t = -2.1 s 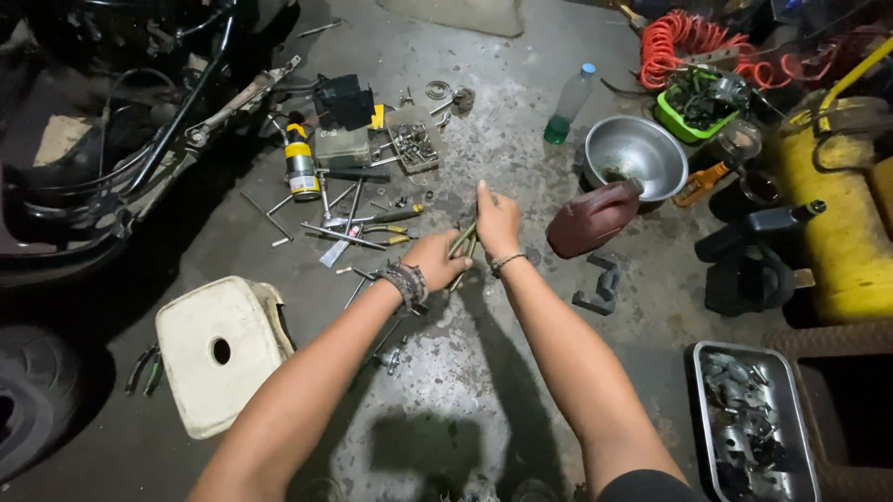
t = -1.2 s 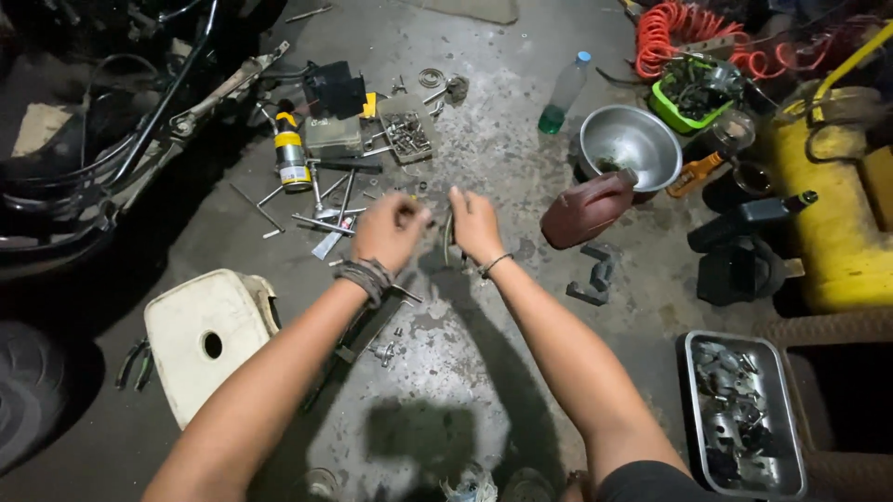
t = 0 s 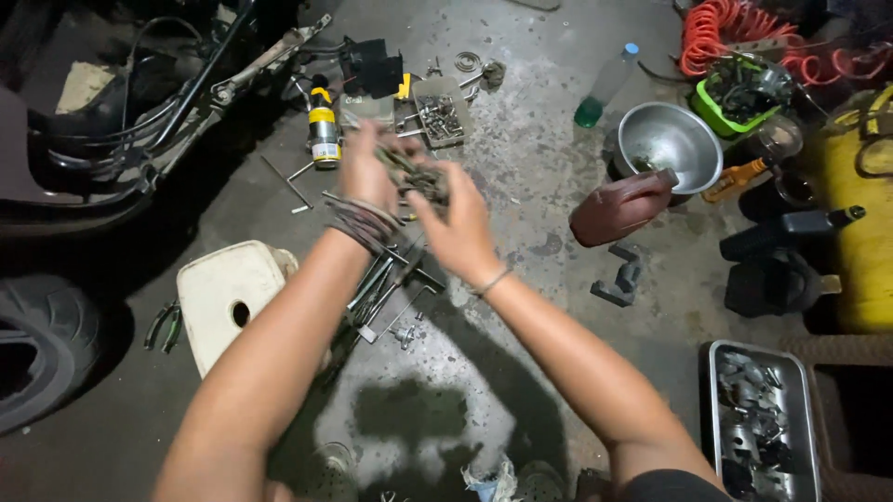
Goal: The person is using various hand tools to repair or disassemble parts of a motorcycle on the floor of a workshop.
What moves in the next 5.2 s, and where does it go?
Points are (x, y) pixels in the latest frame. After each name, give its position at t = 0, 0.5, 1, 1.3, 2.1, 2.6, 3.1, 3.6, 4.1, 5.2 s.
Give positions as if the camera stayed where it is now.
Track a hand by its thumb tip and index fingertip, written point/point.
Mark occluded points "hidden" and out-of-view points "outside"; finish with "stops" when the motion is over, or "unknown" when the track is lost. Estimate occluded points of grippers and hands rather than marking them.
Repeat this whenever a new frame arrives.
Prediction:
green-handled pliers: (398, 165) (424, 175) (382, 204) (389, 254) hidden hidden hidden hidden hidden hidden
dirty grey rag: (426, 185) (447, 209) (429, 244) (484, 256) (450, 299) (441, 302) (436, 263) (447, 255) (451, 256) (468, 173)
yellow-handled pliers: (407, 203) (407, 203) (407, 203) (407, 203) (407, 203) (407, 203) (407, 203) (398, 202) (406, 207) (443, 170)
left hand: (358, 117)/(376, 125) (436, 176)/(416, 169) (366, 159)/(355, 160) (395, 264)/(392, 252) (399, 316)/(399, 315) (401, 304)/(397, 305) (403, 248)/(404, 224) (406, 223)/(403, 223) (411, 230)/(416, 222) (437, 188)/(438, 172)
right hand: (410, 190)/(425, 167) (453, 190)/(443, 189) (416, 236)/(422, 245) (478, 258)/(491, 262) (451, 303)/(459, 296) (449, 304)/(446, 298) (444, 260)/(443, 254) (451, 265)/(453, 242) (460, 258)/(459, 249) (482, 175)/(486, 151)

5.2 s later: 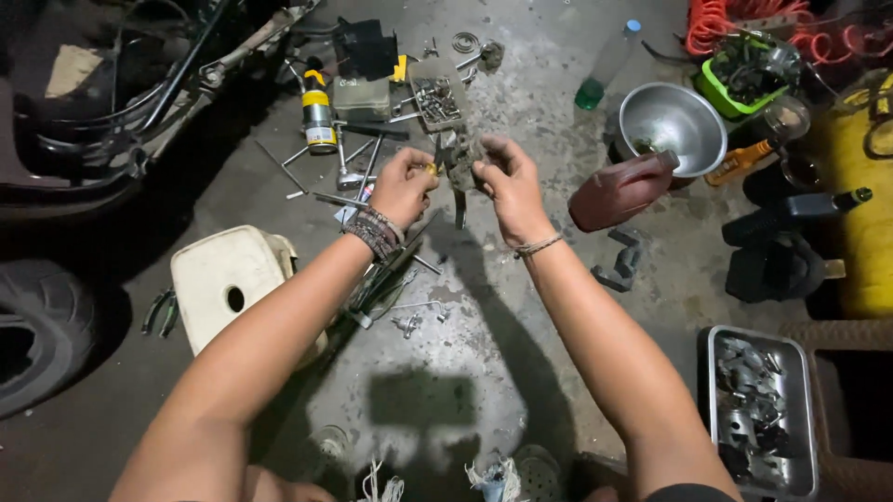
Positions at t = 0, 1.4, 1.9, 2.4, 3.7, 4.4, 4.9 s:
dirty grey rag: (463, 165) (479, 193) (476, 189) (478, 189) (456, 190) (443, 224) (474, 251)
yellow-handled pliers: (438, 162) (473, 220) (456, 188) (439, 169) (382, 168) (425, 182) (366, 199)
left hand: (432, 181)/(432, 165) (470, 216)/(466, 202) (460, 195)/(454, 183) (422, 166)/(419, 169) (353, 116)/(347, 123) (420, 143)/(435, 162) (361, 176)/(357, 178)
right hand: (478, 167)/(481, 142) (489, 143)/(487, 177) (469, 157)/(471, 188) (460, 178)/(473, 175) (440, 187)/(443, 182) (420, 203)/(425, 213) (464, 237)/(467, 234)

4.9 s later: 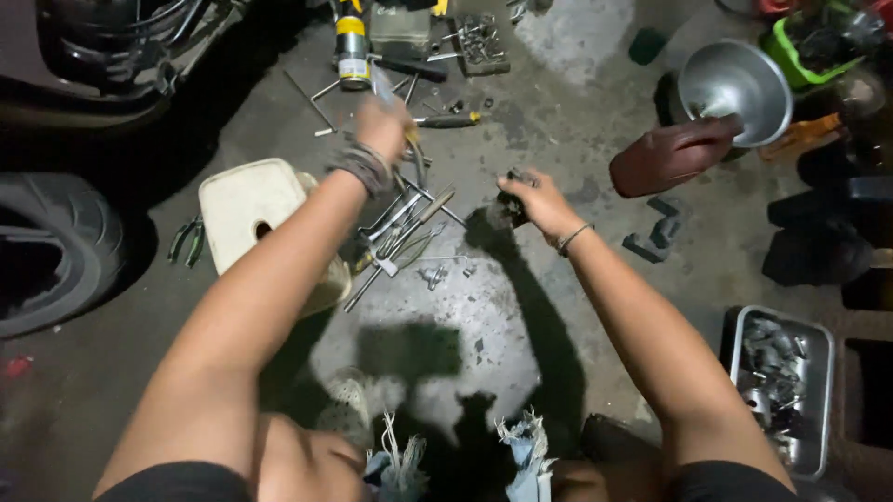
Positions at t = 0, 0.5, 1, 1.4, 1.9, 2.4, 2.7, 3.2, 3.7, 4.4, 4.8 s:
dirty grey rag: (513, 199) (489, 235) (477, 249) (482, 241) (482, 178) (493, 188) (514, 202) (510, 215) (501, 205) (507, 204) (515, 191)
yellow-handled pliers: (405, 132) (415, 231) (418, 234) (420, 245) stops
left hand: (401, 107)/(396, 109) (408, 235)/(416, 223) (411, 239)/(404, 236) (413, 225)/(408, 227) (372, 157)/(364, 149) (406, 220)/(412, 190) (426, 212)/(426, 190) (422, 176)/(422, 151) (401, 155)/(397, 128) (381, 126)/(379, 115) (341, 82)/(343, 94)
right hand: (506, 182)/(507, 180) (504, 245)/(498, 227) (500, 257)/(490, 238) (502, 249)/(494, 223) (467, 168)/(485, 185) (481, 182)/(501, 196) (501, 194)/(517, 194) (505, 203)/(518, 215) (495, 203)/(509, 203) (503, 203)/(515, 198) (521, 171)/(520, 179)

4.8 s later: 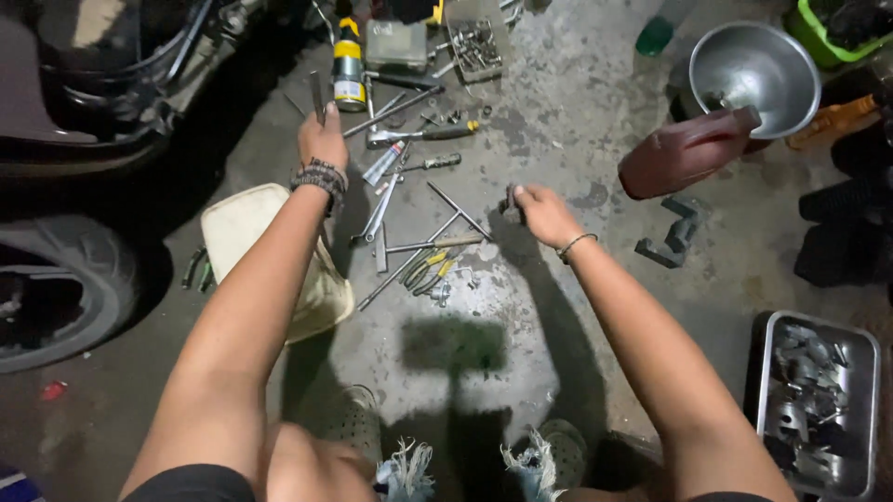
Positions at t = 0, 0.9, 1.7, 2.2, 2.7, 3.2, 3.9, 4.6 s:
dirty grey rag: (512, 206) (488, 154) (594, 132) (643, 137) (531, 124) (532, 250) (566, 146) (511, 71)
long T-handle socket wrench: (377, 116) (528, 102) (605, 156) (599, 192) (580, 95) (550, 156) (518, 173) (452, 186)
left hand: (329, 107)/(334, 118) (444, 125)/(462, 153) (552, 203)/(539, 243) (540, 220)/(525, 251) (446, 110)/(468, 132) (465, 225)/(494, 132) (506, 191)/(495, 175) (468, 187)/(454, 185)
right hand: (516, 187)/(519, 193) (488, 155)/(473, 154) (650, 103)/(623, 119) (707, 120)/(679, 127) (581, 76)/(549, 94) (539, 198)/(528, 212) (564, 120)/(576, 137) (520, 106)/(537, 26)

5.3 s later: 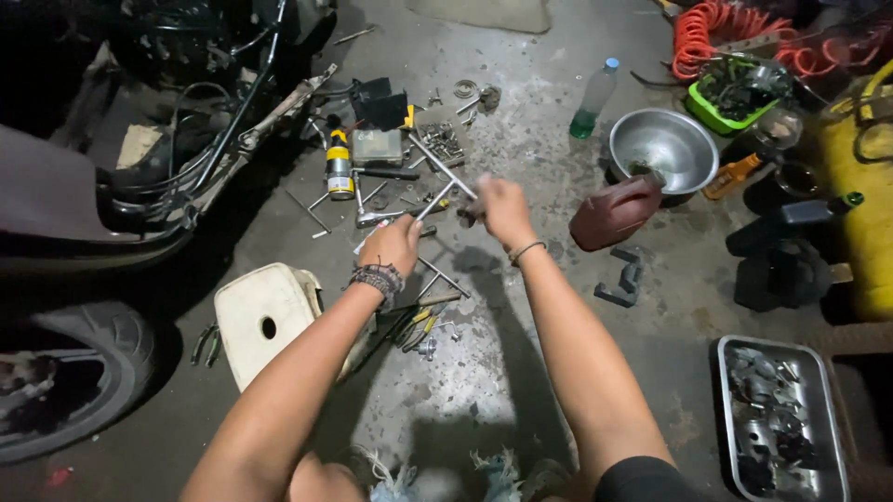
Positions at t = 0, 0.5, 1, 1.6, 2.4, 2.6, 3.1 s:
dirty grey rag: (470, 209) (450, 197) (434, 202) (432, 239) (518, 243) (520, 252) (478, 264)
long T-handle socket wrench: (419, 219) (459, 207) (455, 139) (410, 255) (466, 267) (463, 277) (408, 305)
left hand: (418, 223)/(411, 223) (456, 245)/(440, 231) (437, 232)/(441, 241) (410, 261)/(400, 251) (436, 274)/(430, 280) (431, 292)/(424, 301) (387, 326)/(381, 333)
right hand: (489, 171)/(481, 192) (471, 165)/(459, 182) (444, 163)/(433, 174) (421, 258)/(447, 255) (528, 213)/(537, 228) (523, 224)/(533, 238) (475, 260)/(480, 253)

